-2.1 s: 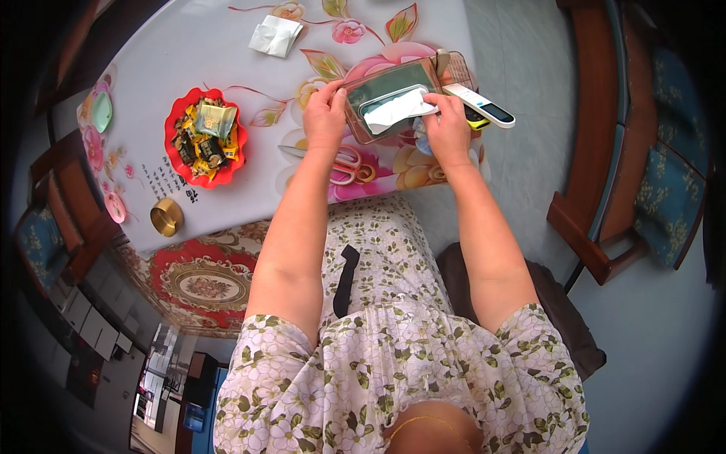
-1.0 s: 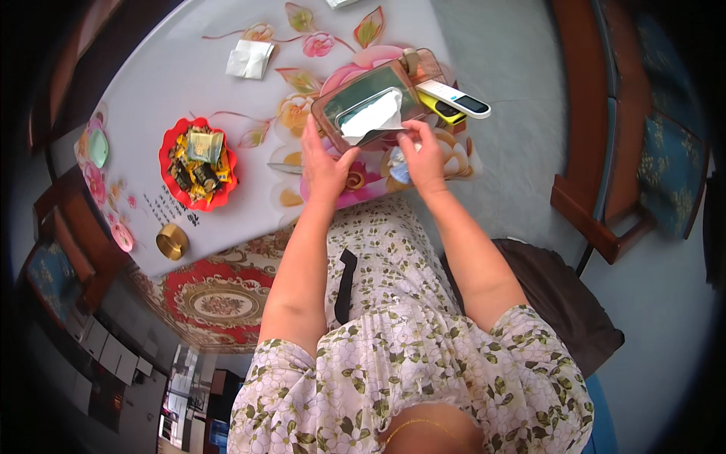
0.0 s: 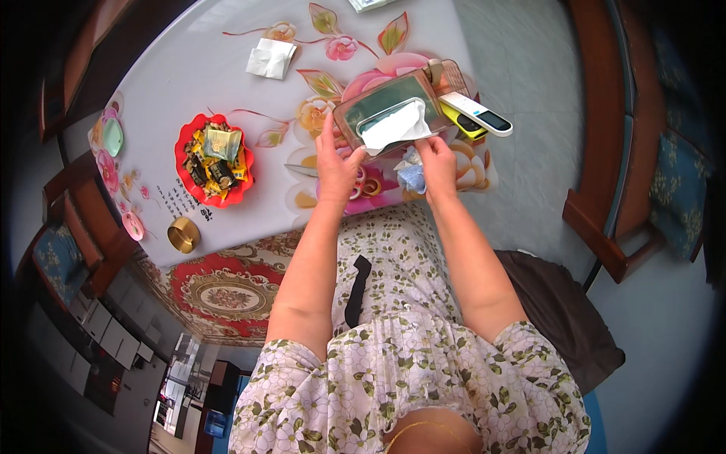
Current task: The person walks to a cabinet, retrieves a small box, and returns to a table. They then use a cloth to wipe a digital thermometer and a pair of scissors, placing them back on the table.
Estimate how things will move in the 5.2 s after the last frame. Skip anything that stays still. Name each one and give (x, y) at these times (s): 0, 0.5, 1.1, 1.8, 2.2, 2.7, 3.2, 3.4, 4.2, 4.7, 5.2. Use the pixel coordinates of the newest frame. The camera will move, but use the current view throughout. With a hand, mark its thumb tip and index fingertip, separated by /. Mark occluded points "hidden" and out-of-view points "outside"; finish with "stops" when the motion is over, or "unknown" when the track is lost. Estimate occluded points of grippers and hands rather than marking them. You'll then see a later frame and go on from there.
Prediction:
crumpled blue and white cloth: (411, 171) (402, 176) (413, 177) (413, 173) (415, 173) (417, 173) (427, 156) (421, 161) (420, 158) (424, 182) (419, 159)
left hand: (363, 151)/(331, 115) (357, 148)/(335, 126) (356, 146)/(333, 123) (357, 145)/(331, 119) (356, 144)/(330, 108) (353, 144)/(334, 105) (354, 143)/(343, 100) (354, 144)/(343, 101) (341, 114)/(338, 102) (413, 74)/(407, 65) (409, 78)/(404, 70)
right hand: (417, 138)/(416, 144) (413, 139)/(414, 134) (412, 140)/(417, 147) (411, 138)/(416, 144) (412, 137)/(415, 142) (412, 140)/(416, 143) (430, 116)/(426, 81) (427, 124)/(425, 81) (425, 118)/(426, 84) (436, 143)/(430, 146) (432, 118)/(428, 131)

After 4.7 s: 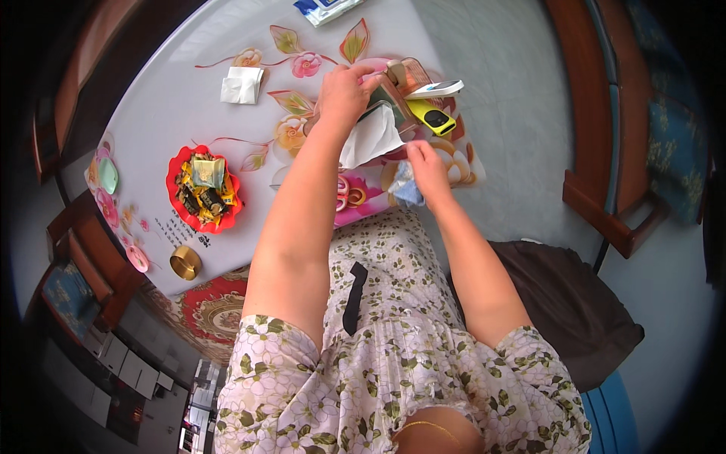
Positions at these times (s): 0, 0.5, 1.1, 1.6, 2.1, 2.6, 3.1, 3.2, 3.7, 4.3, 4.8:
white remote-like digital device: (436, 90) (436, 90) (436, 90) (436, 90) (436, 90) (436, 90) (436, 90) (436, 90) (436, 90) (435, 97) (470, 103)
yellow and black digital thermometer: (432, 117) (432, 117) (432, 117) (432, 117) (432, 117) (432, 117) (432, 117) (432, 117) (432, 117) (432, 117) (421, 105)
pink-handled scissors: (340, 193) (340, 193) (340, 193) (340, 193) (340, 193) (340, 193) (313, 194) stops
crumpled blue and white cloth: (406, 185) (398, 163) (398, 172) (386, 195) (381, 186) (389, 213) (391, 238) (391, 235) (457, 187) (465, 136) (500, 157)
left hand: (378, 79)/(371, 71) (374, 83)/(369, 77) (329, 115)/(326, 102) (328, 126)/(320, 109) (323, 128)/(314, 114) (328, 202)/(317, 205) (329, 193)/(319, 198) (328, 192)/(316, 197) (301, 196)/(289, 197) (318, 247)/(311, 240) (443, 147)/(451, 122)
right hand: (411, 144)/(408, 148) (405, 119)/(404, 133) (400, 129)/(401, 135) (375, 156)/(380, 156) (375, 148)/(377, 147) (396, 180)/(382, 189) (375, 218)/(374, 222) (374, 215)/(375, 221) (452, 162)/(453, 153) (450, 108)/(451, 93) (496, 122)/(502, 108)

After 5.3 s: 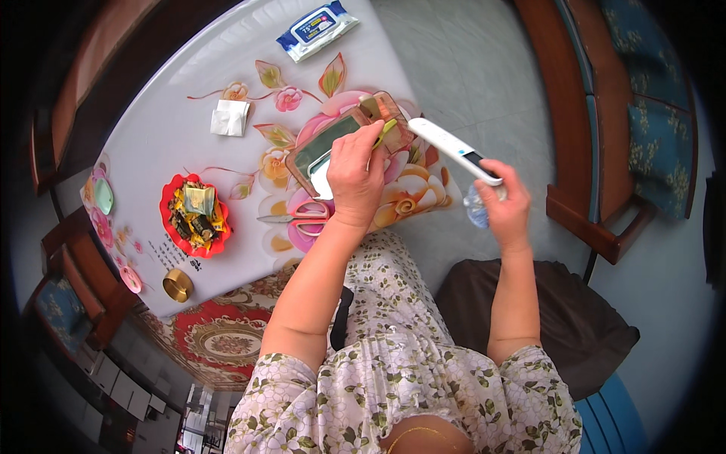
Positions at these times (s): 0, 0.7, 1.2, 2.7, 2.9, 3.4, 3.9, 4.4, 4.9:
white remote-like digital device: (455, 151) (419, 157) stops
yellow and black digital thermometer: (385, 131) (390, 132) (390, 146) stops
pink-handled scissors: (298, 217) (298, 217) (298, 217) (250, 212) (283, 175) (304, 166) (403, 165) (394, 129) (377, 135)
beige folding knife: (369, 108) (369, 108) (369, 108) (491, 134) (490, 175) (483, 198) (484, 194) (487, 192) (482, 188)
crumpled blue and white cloth: (478, 205) (425, 199) (491, 200) (505, 185) (501, 222) (491, 241) (489, 236) stops
left hand: (380, 146)/(384, 124) (408, 163)/(413, 137) (326, 239)/(323, 231) (234, 218)/(232, 211) (263, 183)/(263, 173) (283, 171)/(287, 161) (381, 153)/(395, 145) (374, 123)/(392, 122) (355, 112)/(372, 105)
right hand: (477, 180)/(485, 162) (415, 167)/(421, 143) (486, 165)/(487, 152) (520, 151)/(515, 146) (517, 190)/(511, 188) (508, 213)/(503, 211) (508, 208)/(504, 205) (511, 208)/(506, 205) (509, 203)/(502, 200)

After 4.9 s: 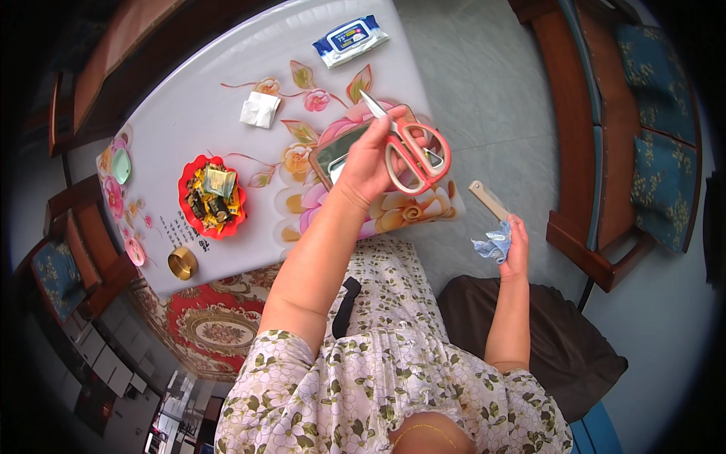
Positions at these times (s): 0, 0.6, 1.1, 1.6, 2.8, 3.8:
pink-handled scissors: (404, 141) (421, 133) (421, 121) (419, 133) stops
beige folding knife: (490, 202) (491, 205) (491, 205) (499, 201) (380, 242) (345, 249)
crumpled blue and white cloth: (492, 243) (493, 246) (492, 247) (499, 243) (408, 256) (367, 289)
left hand: (388, 117)/(403, 114) (416, 119)/(421, 121) (408, 116)/(415, 113) (400, 132)/(407, 132) (355, 255)/(364, 241) (329, 273)/(340, 254)
right hand: (513, 218)/(508, 215) (512, 220)/(507, 218) (512, 221)/(507, 219) (520, 218)/(515, 215) (394, 232)/(392, 223) (349, 263)/(349, 254)

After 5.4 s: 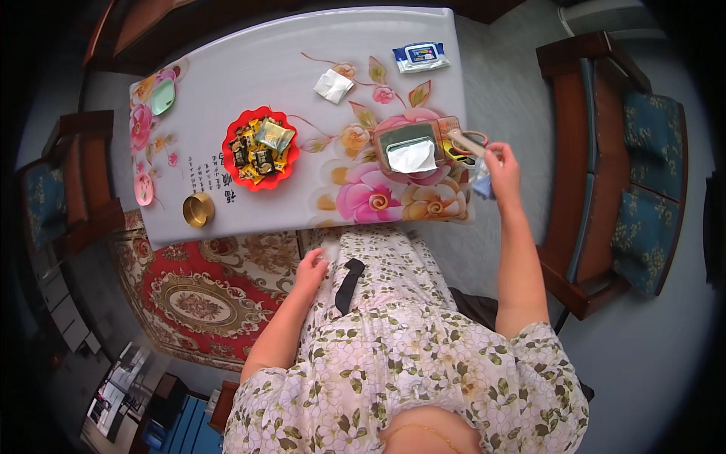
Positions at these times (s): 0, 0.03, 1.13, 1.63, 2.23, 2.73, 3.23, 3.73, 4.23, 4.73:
beige folding knife: (468, 143) (473, 142) (453, 133) stops
crumpled blue and white cloth: (481, 179) (484, 176) (430, 234) (422, 240) (364, 234) (346, 266) (308, 294) (312, 303) (307, 286) (303, 292)
left hand: (327, 260)/(325, 250) (324, 263)/(323, 254) (323, 274)/(321, 266) (324, 270)/(321, 262) (337, 223)/(353, 218) (340, 237)/(347, 235) (301, 271)/(303, 270) (305, 282)/(307, 282) (306, 274)/(301, 265) (299, 280)/(294, 271)
right hand: (480, 158)/(481, 156) (485, 150)/(486, 149) (437, 204)/(425, 208) (423, 219)/(406, 210) (373, 240)/(366, 222) (386, 247)/(383, 241) (380, 235)/(379, 229) (356, 201)/(355, 196) (354, 251)/(352, 244) (364, 253)/(362, 248)

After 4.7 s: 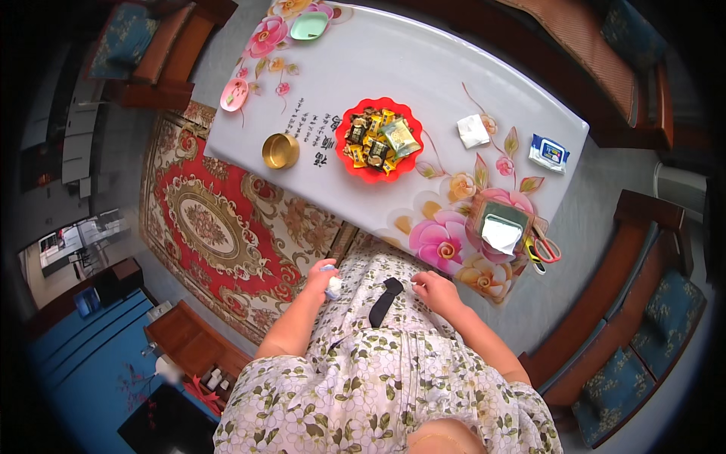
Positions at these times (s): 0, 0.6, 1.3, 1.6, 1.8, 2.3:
crumpled blue and white cloth: (332, 284) (298, 272) (429, 301) (521, 360) (535, 361) (608, 316)
left hand: (336, 272)/(335, 261) (305, 259)/(305, 246) (450, 286)/(453, 273) (539, 350)/(540, 339) (555, 349)/(554, 339) (622, 311)/(616, 296)
right hand: (417, 287)/(417, 282) (426, 314)/(427, 307) (469, 350)/(470, 342) (502, 387)/(504, 380) (521, 386)/(522, 380) (595, 342)/(595, 335)

